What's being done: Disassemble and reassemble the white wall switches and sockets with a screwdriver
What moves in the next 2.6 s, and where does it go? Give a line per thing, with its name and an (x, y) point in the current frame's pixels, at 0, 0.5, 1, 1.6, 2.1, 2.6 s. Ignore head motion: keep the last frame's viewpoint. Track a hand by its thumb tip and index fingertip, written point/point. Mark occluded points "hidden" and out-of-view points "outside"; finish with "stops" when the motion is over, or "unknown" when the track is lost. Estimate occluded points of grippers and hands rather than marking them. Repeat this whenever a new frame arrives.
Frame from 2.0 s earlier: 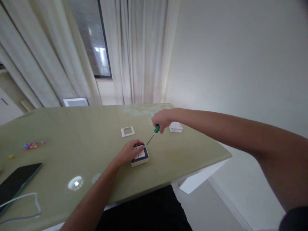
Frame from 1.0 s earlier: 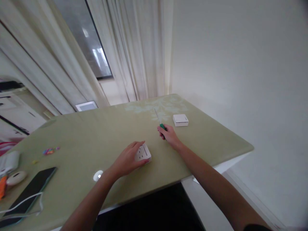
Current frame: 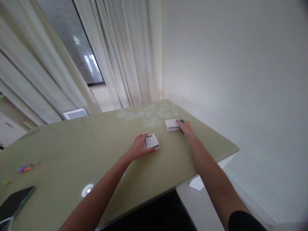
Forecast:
green-handled screwdriver: (182, 121) (178, 121) (186, 121) (140, 132) (140, 135) (144, 138)
white wall socket with box: (152, 142) (157, 131) (160, 130) (164, 128) stops
white square socket cover frame: (152, 141) (157, 129) (160, 128) (164, 127) stops
left hand: (154, 150)/(150, 135) (158, 131)/(154, 126) unknown
right hand: (176, 120)/(177, 120) (172, 123)/(173, 123) (180, 119)/(183, 118) (136, 134)/(136, 133) (139, 133)/(139, 131) (141, 133)/(141, 133)

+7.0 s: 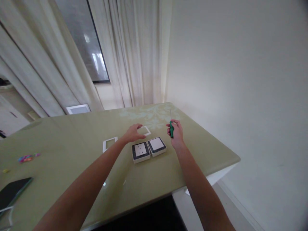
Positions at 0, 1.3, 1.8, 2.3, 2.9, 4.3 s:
green-handled screwdriver: (171, 125) (140, 137) (133, 143) (135, 139) (136, 139) (130, 145)
white wall socket with box: (141, 152) (128, 167) stops
white square switch cover frame: (143, 132) (133, 143) stops
left hand: (146, 131)/(145, 127) (134, 169)/(135, 153) (134, 169)/(135, 154) (133, 170)/(136, 154) stops
right hand: (171, 120)/(169, 120) (138, 122)/(140, 119) (128, 131)/(129, 126) (131, 127)/(132, 123) (133, 126)/(133, 122) (123, 136)/(131, 137)

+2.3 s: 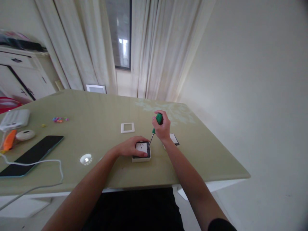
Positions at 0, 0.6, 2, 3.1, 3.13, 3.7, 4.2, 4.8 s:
green-handled screwdriver: (154, 130) (155, 129) (153, 133) (149, 137) (149, 137) (152, 137) (150, 136) (153, 133)
right hand: (154, 118)/(155, 114) (155, 117)/(155, 114) (150, 124)/(154, 126) (144, 130)/(148, 132) (144, 133)/(146, 133) (149, 133)/(146, 132) (148, 133)/(146, 132) (145, 124)/(153, 128)

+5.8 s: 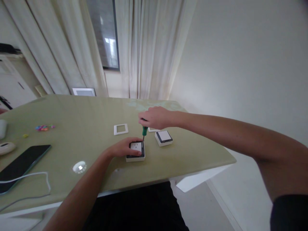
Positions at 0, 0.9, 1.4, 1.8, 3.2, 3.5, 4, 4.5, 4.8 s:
green-handled screwdriver: (144, 132) (146, 132) (144, 132) (143, 132) (145, 132) (144, 132) (146, 132) (146, 131) (136, 129)
left hand: (141, 154)/(144, 142) (141, 154)/(144, 142) (140, 154)/(142, 141) (146, 143)/(143, 144) (147, 141)/(147, 139) (148, 140)/(144, 139) (149, 140)/(144, 138) (145, 135)/(142, 132) (135, 143)/(136, 140)
right hand: (139, 122)/(142, 124) (144, 124)/(144, 124) (146, 129)/(136, 126) (139, 132)/(136, 126) (138, 128)/(141, 125) (139, 127)/(142, 124) (139, 127)/(143, 124) (141, 126)/(145, 123) (132, 126)/(137, 124)

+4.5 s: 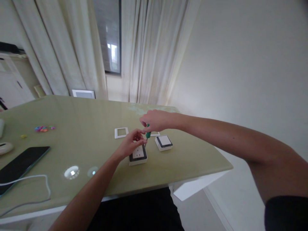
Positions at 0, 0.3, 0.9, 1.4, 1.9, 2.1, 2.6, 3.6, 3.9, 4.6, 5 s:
green-handled screwdriver: (148, 135) (138, 133) (137, 139) (136, 138) (138, 137) (135, 137) (138, 144) hidden hidden (136, 137) (140, 136)
left hand: (146, 139)/(143, 136) (136, 147)/(137, 144) (137, 149)/(138, 148) (137, 149)/(138, 147) (137, 149)/(138, 147) (137, 148)/(137, 147) (141, 147)/(141, 149) unknown
right hand: (143, 130)/(147, 127) (135, 130)/(139, 128) (135, 137)/(138, 137) (134, 135)/(137, 135) (129, 135)/(137, 131) (132, 140)/(133, 137) (133, 139)/(140, 135) (120, 150)/(128, 147) (120, 137)/(125, 137) (132, 141)/(134, 137) (131, 130)/(142, 133)

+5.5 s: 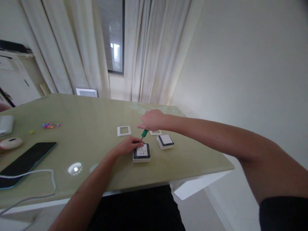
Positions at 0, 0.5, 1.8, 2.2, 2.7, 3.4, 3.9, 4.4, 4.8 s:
green-handled screwdriver: (144, 133) (145, 134) hidden (141, 134) (142, 136) (140, 135) stops
left hand: (145, 144)/(142, 147) (145, 144)/(142, 147) (144, 144)/(141, 147) (140, 139)/(142, 140) (142, 144)/(140, 142) stops

